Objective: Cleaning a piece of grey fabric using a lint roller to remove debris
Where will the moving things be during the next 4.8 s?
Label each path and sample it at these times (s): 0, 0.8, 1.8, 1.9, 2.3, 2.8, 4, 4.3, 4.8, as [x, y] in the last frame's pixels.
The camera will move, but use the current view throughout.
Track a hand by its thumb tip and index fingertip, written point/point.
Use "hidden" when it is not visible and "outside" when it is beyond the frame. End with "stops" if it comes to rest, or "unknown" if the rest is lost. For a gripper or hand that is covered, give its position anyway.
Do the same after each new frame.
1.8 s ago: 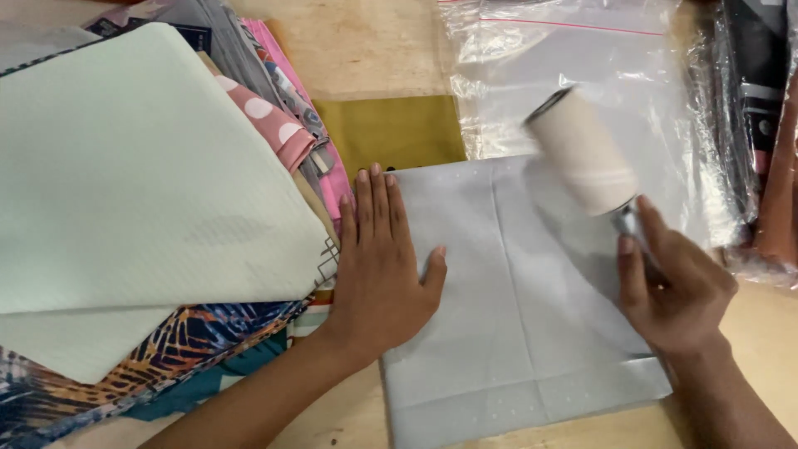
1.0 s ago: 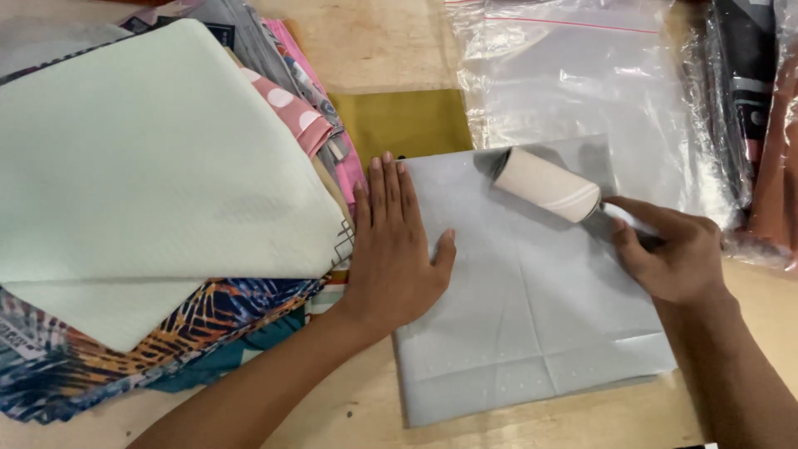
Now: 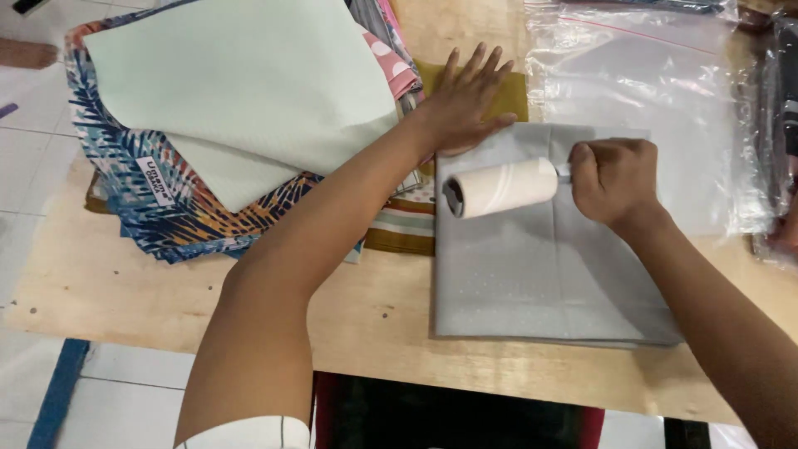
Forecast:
lint roller: [511, 185] [509, 332] [646, 276] [587, 303] [726, 279] [699, 276] [573, 135] [618, 119] [611, 116]
left hand: [515, 118]/[512, 61] [517, 119]/[506, 66] [537, 184]/[529, 107] [526, 241]/[515, 175] [511, 244]/[501, 179] [505, 242]/[494, 177] [503, 166]/[486, 115] stops
right hand: [589, 153]/[602, 183] [592, 282]/[588, 311] [684, 366]/[688, 339] [618, 386]/[648, 337] [731, 347]/[752, 327] [718, 346]/[733, 319] [615, 184]/[616, 154] [654, 173]/[662, 143] [644, 164]/[662, 163]

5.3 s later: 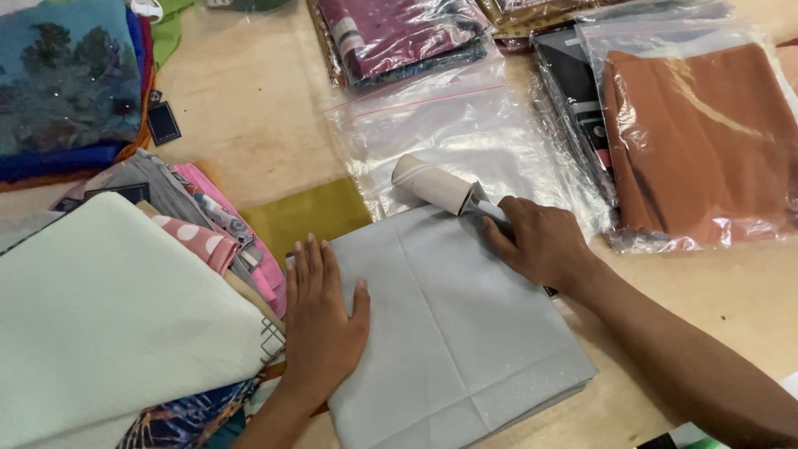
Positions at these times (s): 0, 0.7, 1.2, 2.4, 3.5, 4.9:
lint roller: [441, 190] [471, 165] [471, 167] [456, 191] [451, 205] [485, 187]
right hand: [484, 225]/[512, 226] [506, 204]/[528, 206] [507, 209]/[529, 206] [498, 214]/[537, 225] [496, 219]/[529, 224] [543, 188]/[541, 225]

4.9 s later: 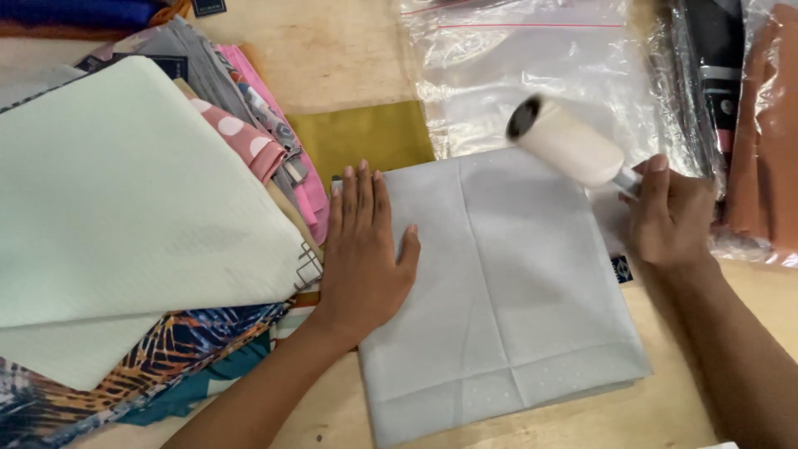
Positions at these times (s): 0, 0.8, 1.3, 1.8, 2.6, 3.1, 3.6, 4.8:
lint roller: [576, 148] [584, 192] [574, 218] [557, 225] [553, 238] [587, 249] [557, 244] [593, 278]
right hand: [657, 162]/[629, 206] [681, 154]/[657, 178] [660, 171]/[689, 210] [628, 176]/[628, 209] [614, 186]/[619, 206] [640, 178]/[630, 204] [620, 183]/[625, 210] [648, 204]/[661, 228]

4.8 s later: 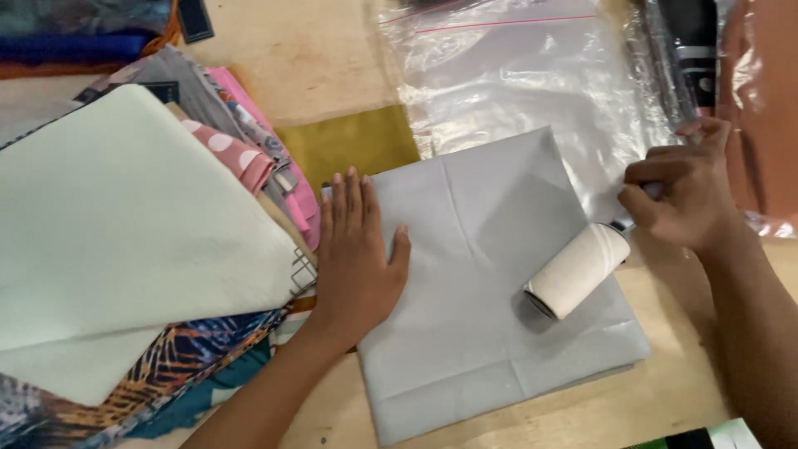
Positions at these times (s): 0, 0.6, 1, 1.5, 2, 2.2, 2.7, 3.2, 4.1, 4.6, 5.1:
lint roller: [583, 264] [589, 271] [583, 272] [569, 256] [557, 243] [557, 245] [565, 261] [575, 282] [450, 370] outside outside
left hand: [401, 228]/[365, 177] [403, 228]/[370, 177] [398, 228]/[361, 175] [396, 227]/[358, 176] [398, 226]/[361, 176] [397, 227]/[362, 176] [396, 227]/[361, 175] [398, 227]/[361, 177] [386, 211]/[358, 172] [382, 219]/[362, 177] [379, 219]/[361, 179]
right hand: [629, 186]/[645, 209] [633, 192]/[629, 205] [622, 191]/[620, 208] [604, 177]/[611, 195] [596, 174]/[606, 192] [596, 173]/[608, 194] [602, 190]/[611, 203] [602, 201]/[607, 216] [512, 335]/[541, 350] [496, 400]/[529, 402] [522, 410]/[552, 408]

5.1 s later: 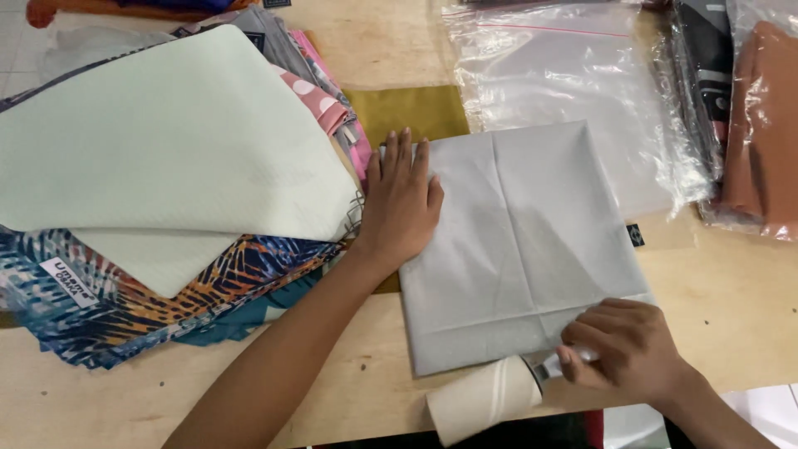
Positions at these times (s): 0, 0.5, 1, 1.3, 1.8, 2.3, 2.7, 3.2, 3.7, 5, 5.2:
lint roller: [494, 394] [516, 350] [598, 353] [598, 346] [609, 372] [623, 338] [656, 344] [633, 326] [650, 352] [641, 339] [644, 293]
left hand: [434, 179]/[423, 141] [437, 178]/[426, 142] [441, 177]/[429, 138] [439, 175]/[429, 138] [446, 178]/[442, 128] [523, 261]/[547, 232] [523, 265]/[543, 233] [525, 263]/[545, 231] [528, 262]/[546, 231] [521, 264]/[541, 234] [523, 268]/[541, 237]
right hand: [561, 344]/[584, 350] [585, 316]/[599, 330] [665, 302]/[664, 324] [669, 295]/[673, 322] [677, 301]/[681, 317] [708, 290]/[698, 312] [725, 291]/[712, 295] [704, 275]/[704, 297] [720, 275]/[722, 304] [708, 277]/[700, 294] [728, 263]/[715, 305]

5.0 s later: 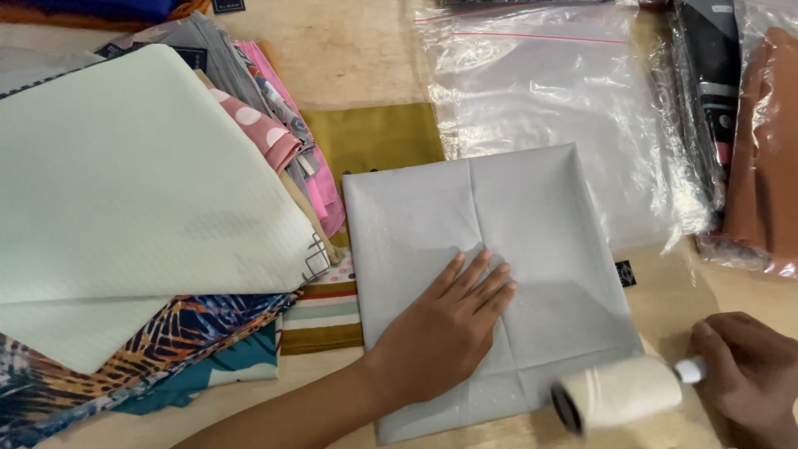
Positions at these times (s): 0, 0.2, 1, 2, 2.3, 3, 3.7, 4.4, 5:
lint roller: [627, 390] [632, 339] [623, 355] [643, 278] [566, 195] [642, 134] [626, 146] [527, 160] [504, 191]
left hand: [491, 323]/[514, 287] [493, 326]/[514, 290] [496, 324]/[517, 288] [558, 397]/[578, 361] [516, 335]/[540, 288] [439, 230]/[404, 165] [435, 232]/[398, 170] [434, 229]/[400, 165] [421, 224]/[388, 161]
right hand: [702, 326]/[692, 344] [724, 312]/[709, 359] [712, 320]/[703, 338] [744, 312]/[708, 313] [624, 265]/[628, 238] [659, 199]/[672, 172] [658, 203]/[672, 178] [582, 216]/[583, 183] [569, 233]/[566, 208]

